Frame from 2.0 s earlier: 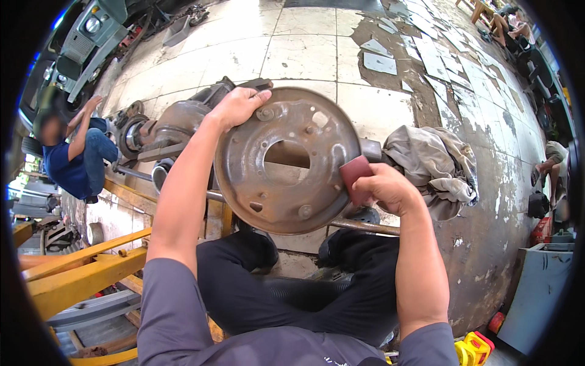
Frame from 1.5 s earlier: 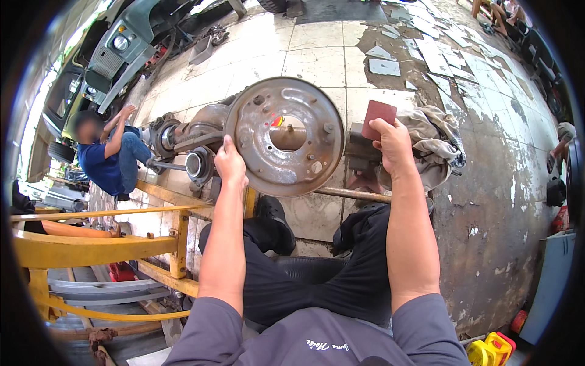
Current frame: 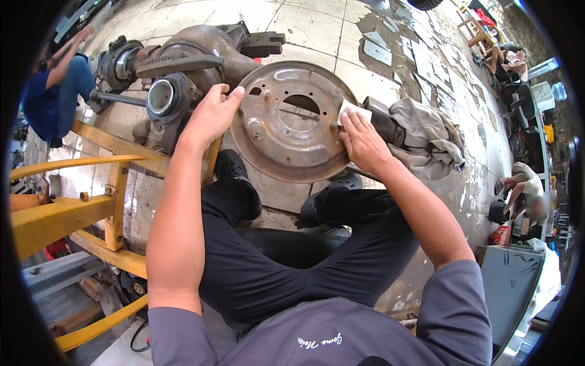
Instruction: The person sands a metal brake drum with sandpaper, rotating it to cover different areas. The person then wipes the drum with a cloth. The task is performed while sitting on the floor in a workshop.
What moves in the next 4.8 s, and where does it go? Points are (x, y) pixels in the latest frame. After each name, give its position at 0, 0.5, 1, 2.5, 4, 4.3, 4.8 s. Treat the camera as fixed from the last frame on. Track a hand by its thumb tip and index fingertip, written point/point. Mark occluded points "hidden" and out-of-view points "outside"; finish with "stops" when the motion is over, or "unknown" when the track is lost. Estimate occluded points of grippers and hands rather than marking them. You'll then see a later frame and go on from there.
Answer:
left hand: (240, 87)/(225, 89) (240, 90)/(221, 87) (247, 92)/(233, 92) (244, 123)/(229, 123) (243, 123)/(230, 123) stops
right hand: (342, 139)/(346, 118) (333, 143)/(346, 112) (342, 137)/(347, 115) (343, 134)/(344, 113) (342, 136)/(340, 116) (356, 128)/(357, 110) (352, 138)/(347, 118)

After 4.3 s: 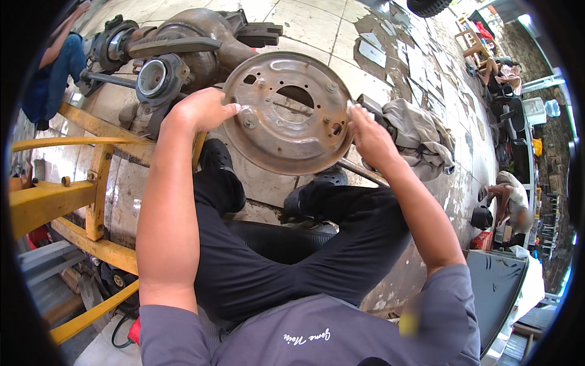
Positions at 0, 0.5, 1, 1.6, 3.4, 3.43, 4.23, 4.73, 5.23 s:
red sandpaper with white backing: (355, 111) (351, 118) (345, 113) (343, 116) (347, 114) (348, 113) (357, 118) (346, 118) (346, 128)
right hand: (350, 125)/(352, 106) (345, 134)/(342, 114) (341, 130)/(335, 109) (338, 130)/(335, 110) (345, 129)/(341, 113) (343, 132)/(340, 115) (351, 133)/(346, 116) (345, 132)/(340, 114) (342, 146)/(336, 125)

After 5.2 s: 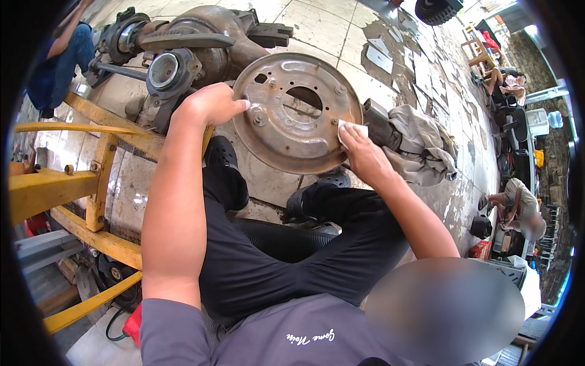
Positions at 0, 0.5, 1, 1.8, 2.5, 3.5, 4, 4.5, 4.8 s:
red sandpaper with white backing: (352, 131) (344, 143) (335, 143) (346, 137) (355, 140) (332, 140) (330, 137) (335, 134) (328, 137)
left hand: (247, 104)/(229, 106) (245, 106)/(232, 103) (244, 109)/(231, 104) (230, 107)/(219, 103) (233, 109)/(219, 100) stops
right hand: (347, 148)/(342, 128) (347, 158)/(339, 135) (338, 159)/(330, 135) (335, 151)/(329, 131) (341, 153)/(338, 134) (332, 154)/(324, 132) (319, 153)/(318, 135) stops

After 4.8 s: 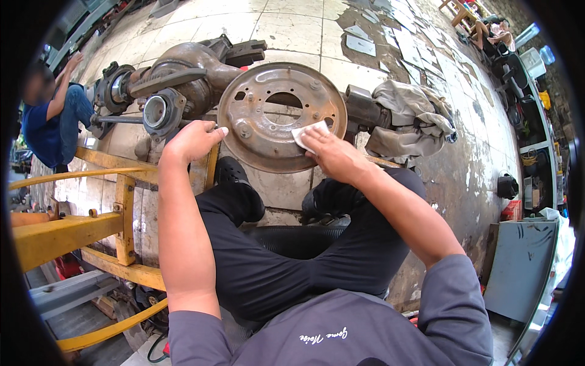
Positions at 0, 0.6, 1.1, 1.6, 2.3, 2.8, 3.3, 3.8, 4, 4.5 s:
red sandpaper with white backing: (310, 133) (333, 126) (330, 130) (302, 131) (267, 138) stops
crumpled gray cloth: (412, 117) (412, 117) (412, 117) (412, 117) (412, 117) (404, 115) (369, 117) (370, 125) (373, 122) (366, 115)
left hand: (223, 131)/(212, 126) (225, 131)/(212, 125) (226, 129)/(211, 124) (225, 127)/(213, 124) (231, 125)/(222, 124) (231, 127)/(221, 121) (234, 123)/(223, 123) (234, 127)/(223, 130) (232, 127)/(221, 129) (233, 127)/(222, 123)
right hand: (311, 151)/(305, 134) (337, 145)/(326, 129) (330, 146)/(327, 128) (321, 146)/(315, 132) (418, 109)/(432, 92) (409, 98)/(414, 92) (320, 113)/(307, 102) (327, 138)/(326, 135) (333, 131)/(334, 128) (315, 122)/(307, 112)

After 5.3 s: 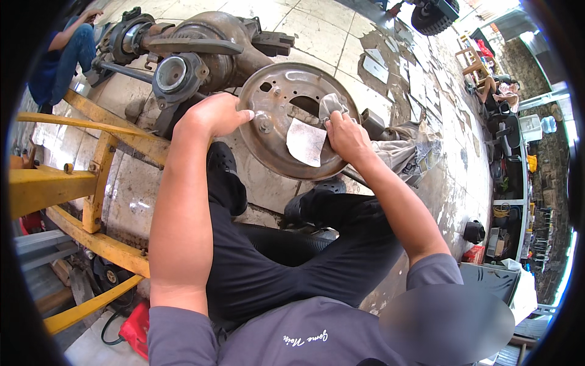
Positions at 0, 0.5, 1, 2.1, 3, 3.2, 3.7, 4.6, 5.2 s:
crumpled gray cloth: (384, 146) (384, 143) (395, 150) (396, 153) (394, 158) (395, 159) (399, 151) (382, 150) (384, 150)
right hand: (330, 122)/(337, 122) (341, 125)/(336, 116) (370, 139)/(373, 137) (346, 158)/(342, 153) (338, 137)/(341, 133) (341, 133)/(342, 128) (344, 117)/(347, 113) (347, 123)/(344, 119) (352, 116)/(348, 113)

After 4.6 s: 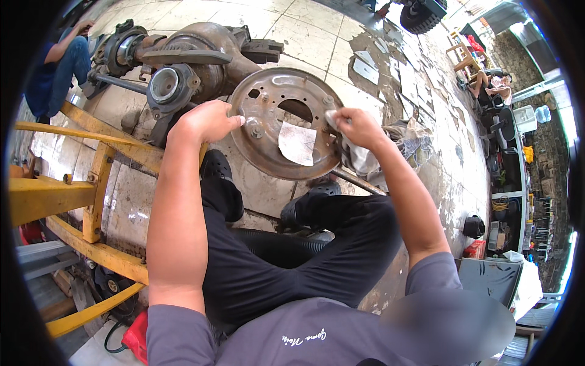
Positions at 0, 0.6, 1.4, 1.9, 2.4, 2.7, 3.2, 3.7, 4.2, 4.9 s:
round rusty metal brake plate: (288, 123) (289, 123) (289, 122) (290, 123) (292, 123) (290, 123) (294, 123) (291, 122) (319, 107) (277, 96)
red sandpaper with white backing: (297, 144) (297, 144) (297, 144) (297, 144) (297, 144) (296, 145) (352, 108) (396, 106) (402, 107) (397, 107)
crumpled gray cloth: (375, 151) (377, 150) (391, 148) (385, 159) (384, 153) (392, 151) stops
left hand: (241, 120)/(229, 114) (244, 119)/(234, 118) (243, 123)/(231, 116) (243, 123)/(227, 110) (242, 125)/(227, 112) (239, 126)/(227, 112) (286, 178)/(289, 139) (299, 181)/(316, 136) (329, 148)/(336, 97) (218, 92)/(251, 71)
right hand: (338, 126)/(334, 122) (341, 118)/(337, 116) (346, 135)/(337, 125) (387, 140)/(382, 136) (392, 153)/(388, 141) (310, 170)/(317, 156) (363, 121)/(362, 116) (403, 117)/(398, 114) stops

